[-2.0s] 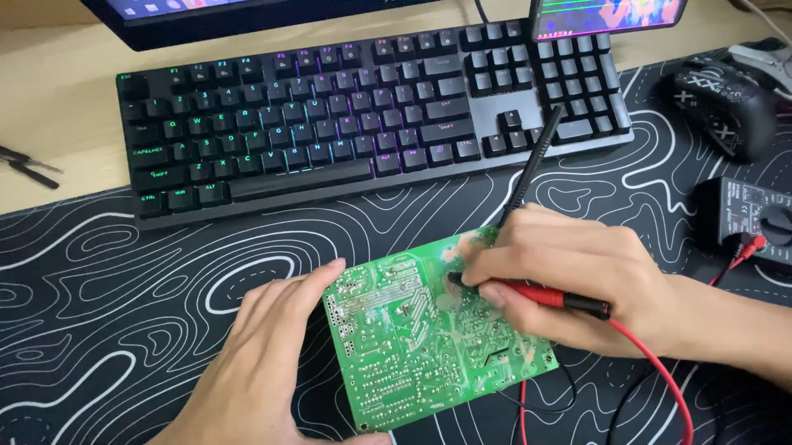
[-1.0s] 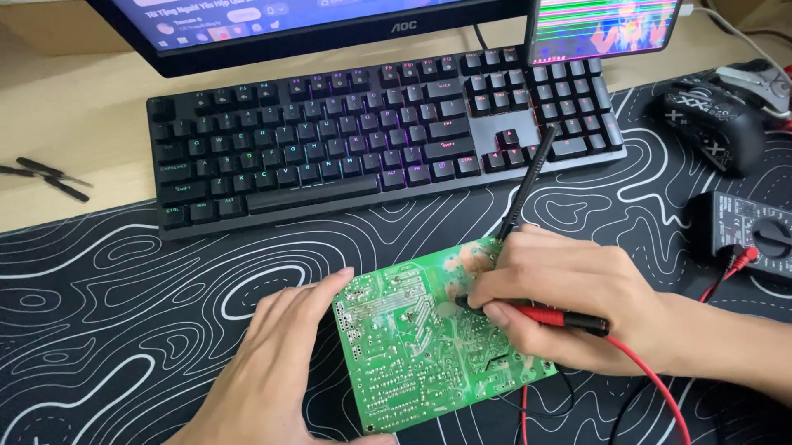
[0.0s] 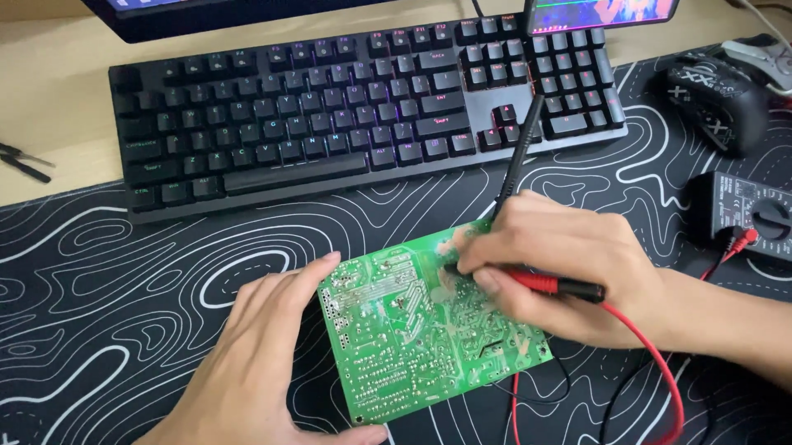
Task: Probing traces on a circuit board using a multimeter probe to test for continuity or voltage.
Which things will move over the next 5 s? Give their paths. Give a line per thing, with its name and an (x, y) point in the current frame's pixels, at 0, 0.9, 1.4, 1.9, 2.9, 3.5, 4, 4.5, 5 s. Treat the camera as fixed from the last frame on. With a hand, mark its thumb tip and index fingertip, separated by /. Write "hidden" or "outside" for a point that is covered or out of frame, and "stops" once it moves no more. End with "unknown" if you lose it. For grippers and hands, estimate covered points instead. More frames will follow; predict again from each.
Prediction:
red and black multimeter probes: (517, 277) (516, 285) (510, 289) (506, 288) (498, 258) (501, 286) (493, 281) (482, 289) (490, 302)
right hand: (479, 282)/(462, 271) (478, 287)/(461, 276) (470, 295)/(452, 281) (467, 298)/(447, 279) (461, 291)/(434, 265) (471, 311)/(448, 284) (453, 305)/(441, 286) (444, 306)/(420, 281) (437, 305)/(408, 296)

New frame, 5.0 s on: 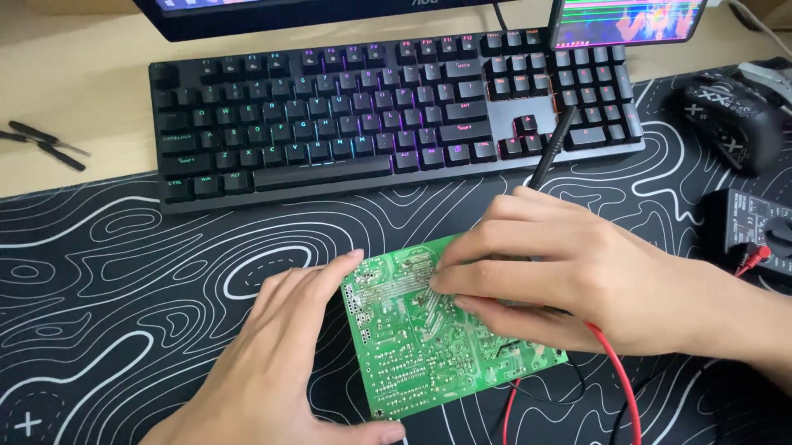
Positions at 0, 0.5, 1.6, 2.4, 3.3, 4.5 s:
red and black multimeter probes: (512, 300) (513, 303) (556, 302) (537, 324) (520, 318) (521, 324)
left hand: (400, 440)/(359, 254) (398, 435)/(359, 254) (403, 442)/(359, 253) (417, 436)/(353, 258) (419, 433)/(351, 258) outside/(359, 266)
right hand: (460, 302)/(432, 292) (459, 301)/(435, 294) (510, 317)/(486, 306) (491, 349)/(474, 337) (462, 325)/(442, 310) (459, 334)/(438, 321)

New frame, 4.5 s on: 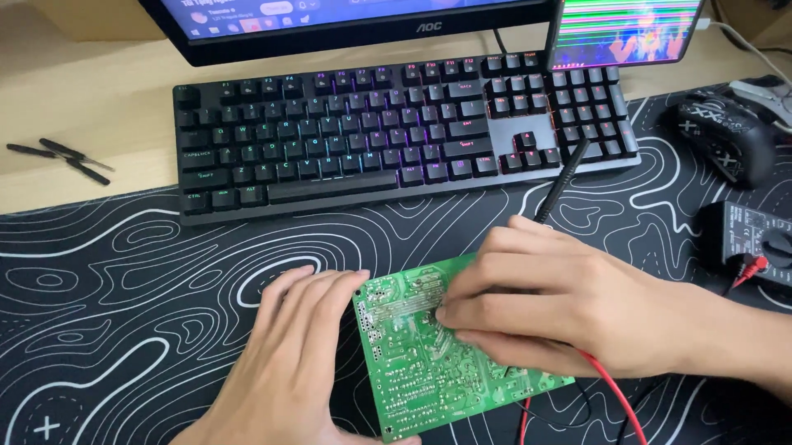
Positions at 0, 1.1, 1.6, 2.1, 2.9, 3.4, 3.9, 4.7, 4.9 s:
red and black multimeter probes: (520, 331) (521, 308) (529, 317) (528, 311) (515, 314) (511, 314) (512, 314) (514, 321) (515, 322)
green circuit board: (460, 346) (457, 329) (464, 337) stops
left hand: outside/(366, 277) (375, 438)/(356, 278) outside/(362, 282) outside/(363, 283) outside/(369, 282) (388, 435)/(370, 286) (385, 434)/(370, 286) (388, 431)/(371, 285) (391, 431)/(371, 284)
right hand: (460, 340)/(441, 328) (472, 343)/(453, 315) (484, 341)/(453, 319) (487, 319)/(461, 302) (481, 323)/(450, 296) (472, 336)/(435, 310) (472, 340)/(431, 309) (469, 342)/(437, 315) (468, 341)/(438, 313)

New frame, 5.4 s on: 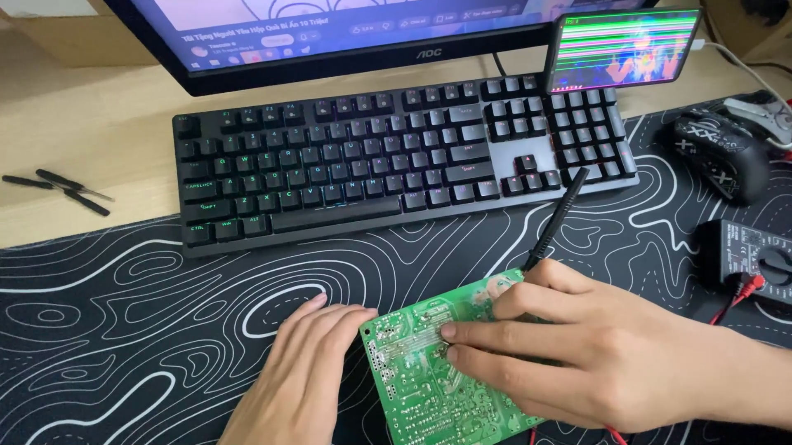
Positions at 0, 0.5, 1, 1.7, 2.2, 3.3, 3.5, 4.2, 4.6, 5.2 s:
red and black multimeter probes: (526, 361) (522, 358) (521, 357) (518, 357) (515, 360) (529, 350) (531, 344) (522, 354) (520, 348) (530, 346)
left hand: outside/(374, 313) outside/(374, 316) outside/(377, 316) outside/(378, 315) outside/(375, 316) outside/(377, 315) outside/(377, 317) outside/(371, 317) (407, 444)/(374, 314) outside/(378, 317)
right hand: (489, 380)/(449, 354) (478, 377)/(446, 349) (489, 384)/(451, 351) (481, 385)/(444, 358) (482, 387)/(438, 360) (495, 381)/(461, 352) (491, 371)/(460, 340) (491, 393)/(451, 355) stops

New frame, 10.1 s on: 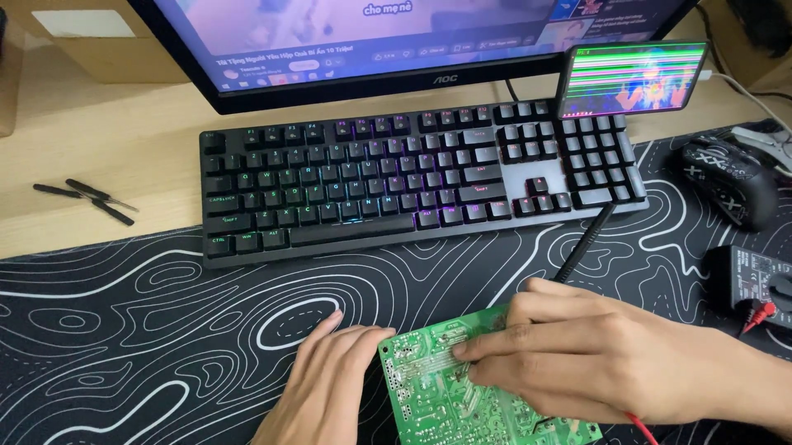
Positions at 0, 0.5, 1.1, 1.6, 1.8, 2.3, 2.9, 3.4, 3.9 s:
right hand: (511, 399)/(465, 376) (514, 397)/(464, 374) (510, 403)/(466, 376) (512, 400)/(470, 377) (509, 395)/(469, 372) (524, 378)/(462, 378) (513, 397)/(463, 373) (510, 394)/(463, 360) (499, 393)/(461, 367)

